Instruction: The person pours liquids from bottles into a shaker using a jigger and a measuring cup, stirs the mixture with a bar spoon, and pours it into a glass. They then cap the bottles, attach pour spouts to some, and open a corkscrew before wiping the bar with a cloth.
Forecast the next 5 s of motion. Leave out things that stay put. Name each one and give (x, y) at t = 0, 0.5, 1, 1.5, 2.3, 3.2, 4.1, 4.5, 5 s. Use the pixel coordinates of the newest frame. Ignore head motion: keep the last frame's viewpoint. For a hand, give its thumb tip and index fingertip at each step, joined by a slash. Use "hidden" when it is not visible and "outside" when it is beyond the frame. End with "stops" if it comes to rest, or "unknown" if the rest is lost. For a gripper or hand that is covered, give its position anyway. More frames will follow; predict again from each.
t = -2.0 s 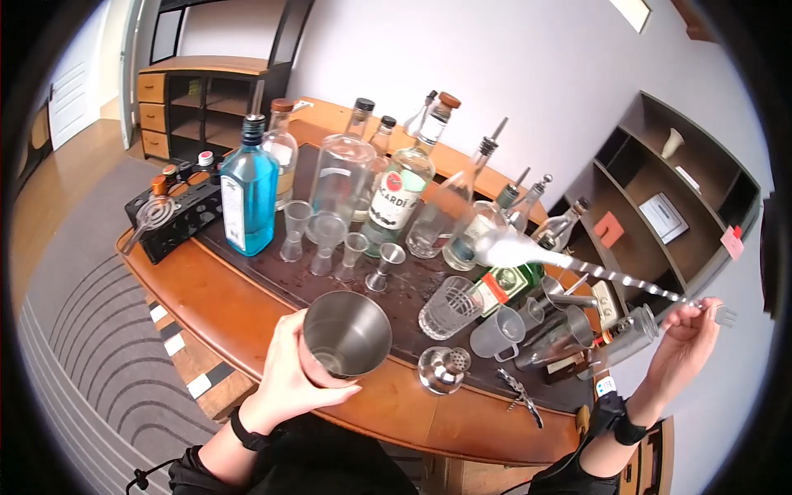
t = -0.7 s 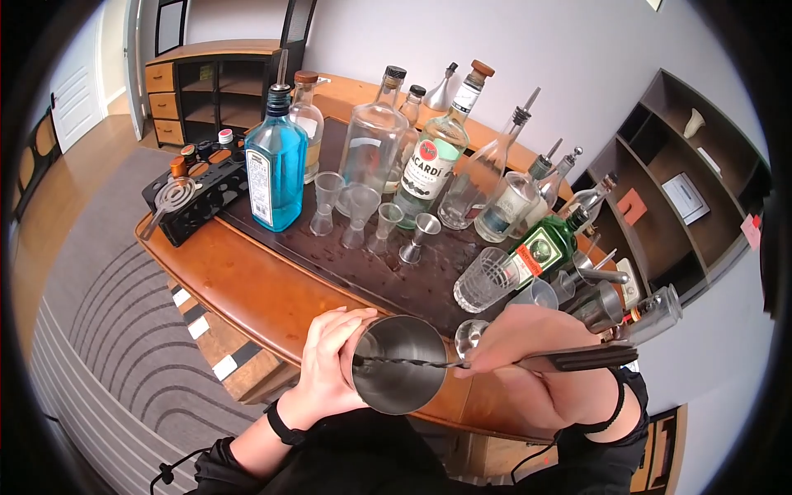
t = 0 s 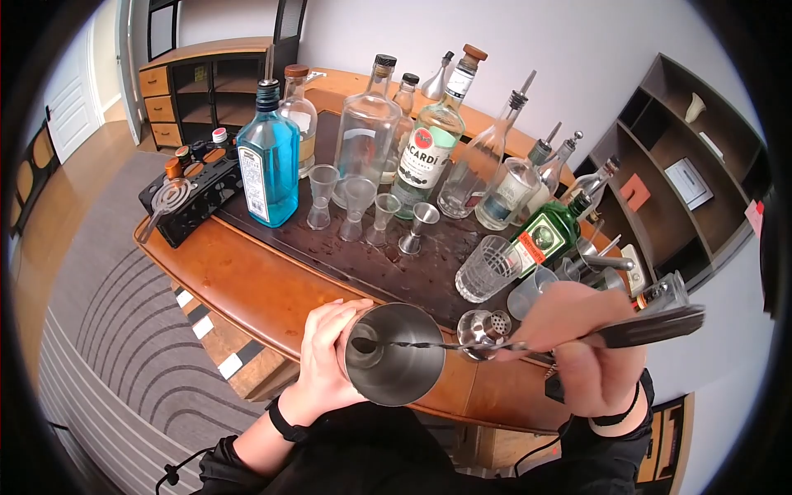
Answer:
steel shaker tin: (392, 354) (389, 346) (374, 340) (336, 325) (338, 327) (346, 312) (439, 245) (492, 236) (505, 227)
twisted bar spoon with fork end: (507, 346) (559, 324) (569, 322) (686, 273) (627, 242) (598, 233) stops
left hand: (397, 371)/(363, 311) (400, 370)/(372, 312) (395, 378)/(346, 305) (366, 367)/(328, 317) (366, 369)/(311, 309) (381, 360)/(344, 310) (433, 303)/(427, 210) (459, 264)/(507, 201) (466, 235)/(528, 203)
right hand: (530, 352)/(519, 346) (704, 302)/(679, 304) (698, 301)/(681, 300) (727, 321)/(722, 311) (650, 236)/(645, 239) (668, 267)/(680, 247) (652, 271)/(649, 255) (642, 264)/(639, 252) (625, 257)/(620, 247)

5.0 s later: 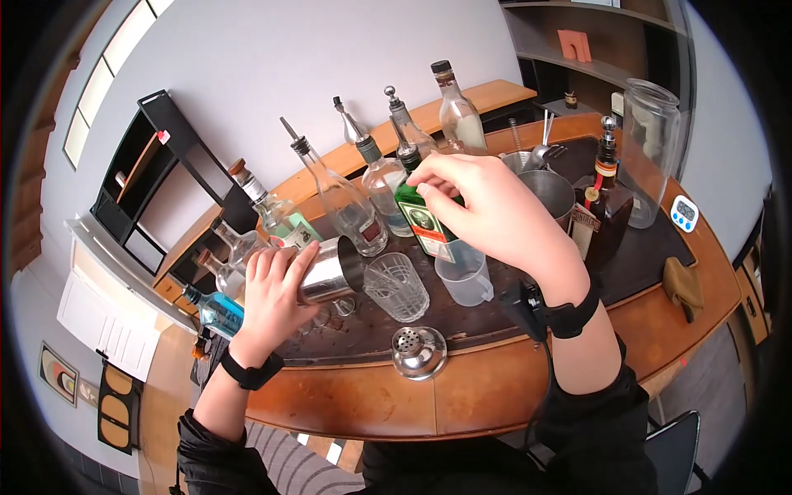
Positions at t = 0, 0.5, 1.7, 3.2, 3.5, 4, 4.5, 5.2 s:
steel shaker tin: (327, 271) (320, 255) (296, 327) (236, 350) (238, 361) (239, 361) (239, 366) (246, 348)
steel shaker strainer lid: (418, 351) (418, 351) (418, 351) (265, 334) (202, 332) (212, 334) (202, 338) (203, 308)
left hand: (309, 299)/(313, 244) (300, 282)/(316, 228) (314, 348)/(280, 312) (259, 373)/(221, 350) (259, 373)/(222, 351) (261, 373)/(223, 350) (262, 372)/(229, 354) (254, 359)/(224, 328)
right hand: (428, 191)/(422, 184) (427, 193)/(421, 184) (410, 219)/(408, 211) (255, 377)/(248, 327) (199, 358)/(197, 321) (215, 361)/(207, 324) (210, 365)/(207, 327) (290, 412)/(272, 370)

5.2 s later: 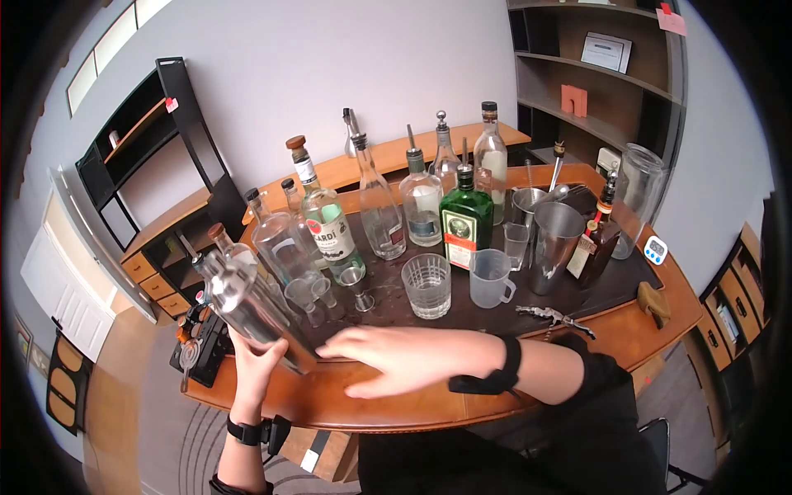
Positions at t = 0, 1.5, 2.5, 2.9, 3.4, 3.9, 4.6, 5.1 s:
steel shaker tin: (272, 329) (386, 246) (378, 259) stops
steel shaker strainer lid: (228, 280) (376, 207) (365, 220) stops
thin metal stirring straw: (557, 174) (557, 174) (557, 174) (557, 174) (557, 174) (557, 174) (550, 182) (570, 145)
left hand: (283, 342)/(245, 306) (401, 265)/(362, 238) (317, 284)/(310, 275) (315, 285)/(309, 279) stops
right hand: (352, 391)/(327, 348) (597, 286)/(586, 283) (583, 184)/(569, 185) (573, 182)/(559, 182) (575, 176)/(559, 181) (568, 180)/(555, 182) (561, 177)/(549, 181) (596, 126)/(579, 125)

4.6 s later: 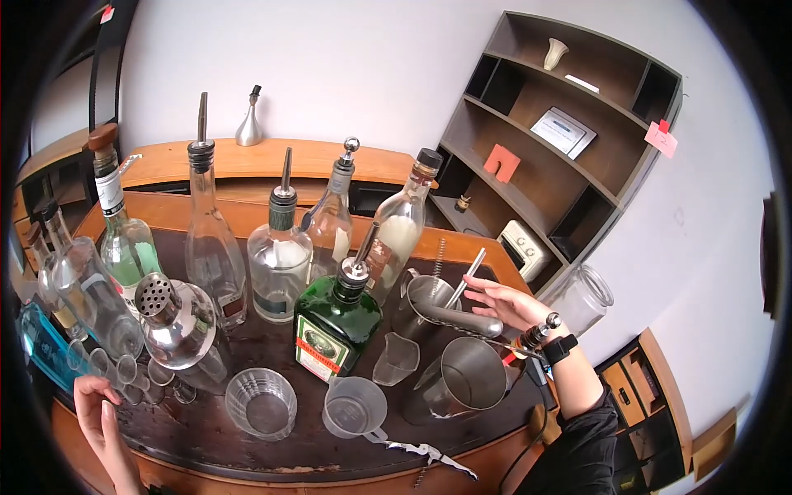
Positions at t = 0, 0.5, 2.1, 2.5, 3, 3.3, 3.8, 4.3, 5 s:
thin metal stirring straw: (467, 280) (518, 250) (295, 367) (299, 375) (305, 376) (536, 294) (531, 242) (494, 258) (465, 281)
right hand: (489, 288)/(466, 279) (573, 249)/(543, 231) (283, 425)/(277, 375) (291, 425)/(286, 374) (310, 456)/(282, 400) (625, 363)/(592, 272) (572, 247)/(543, 224) (534, 260)/(499, 253) (508, 278)/(477, 288)

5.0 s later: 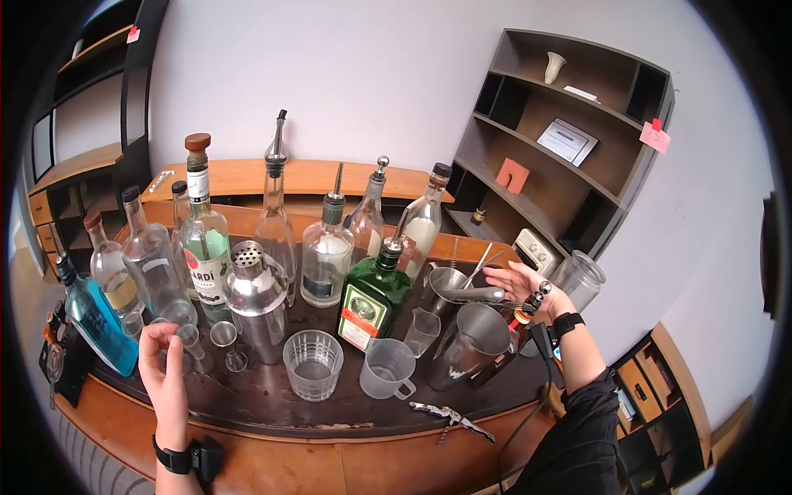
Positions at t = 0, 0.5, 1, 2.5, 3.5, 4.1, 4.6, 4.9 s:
thin metal stirring straw: (476, 270) (476, 269) (490, 259) (333, 325) (335, 321) (331, 322) (311, 332) (311, 325)
right hand: (510, 262)/(486, 273) (498, 270)/(478, 274) (518, 255)/(498, 251) (343, 342)/(329, 321) (345, 319)/(330, 311) (346, 343)/(318, 322) (314, 374)/(292, 347) (312, 351)/(296, 337)

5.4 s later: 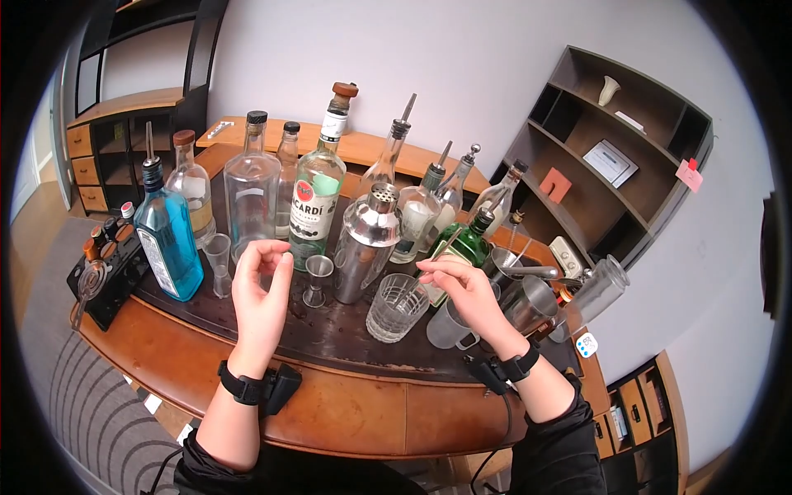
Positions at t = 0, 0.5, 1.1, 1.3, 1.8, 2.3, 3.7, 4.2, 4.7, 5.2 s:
thin metal stirring straw: (424, 267) (438, 263) (485, 256) (544, 242) (567, 235) (524, 254) stops
left hand: (289, 258)/(286, 252) (290, 257)/(287, 252) (290, 259)/(288, 250) (292, 259)/(291, 251) (290, 259)/(289, 252) (289, 258)/(287, 251) (273, 251)/(275, 242) (264, 257)/(269, 245) (272, 263)/(276, 252) (280, 262)/(285, 253)
right hand: (435, 277)/(419, 265) (446, 274)/(432, 259) (516, 262)/(498, 245) (593, 249)/(572, 233) (589, 224)/(576, 223) (553, 211)/(543, 224) (511, 314)/(511, 331) (489, 328)/(498, 335) (481, 331)/(493, 337) (477, 332)/(488, 338)

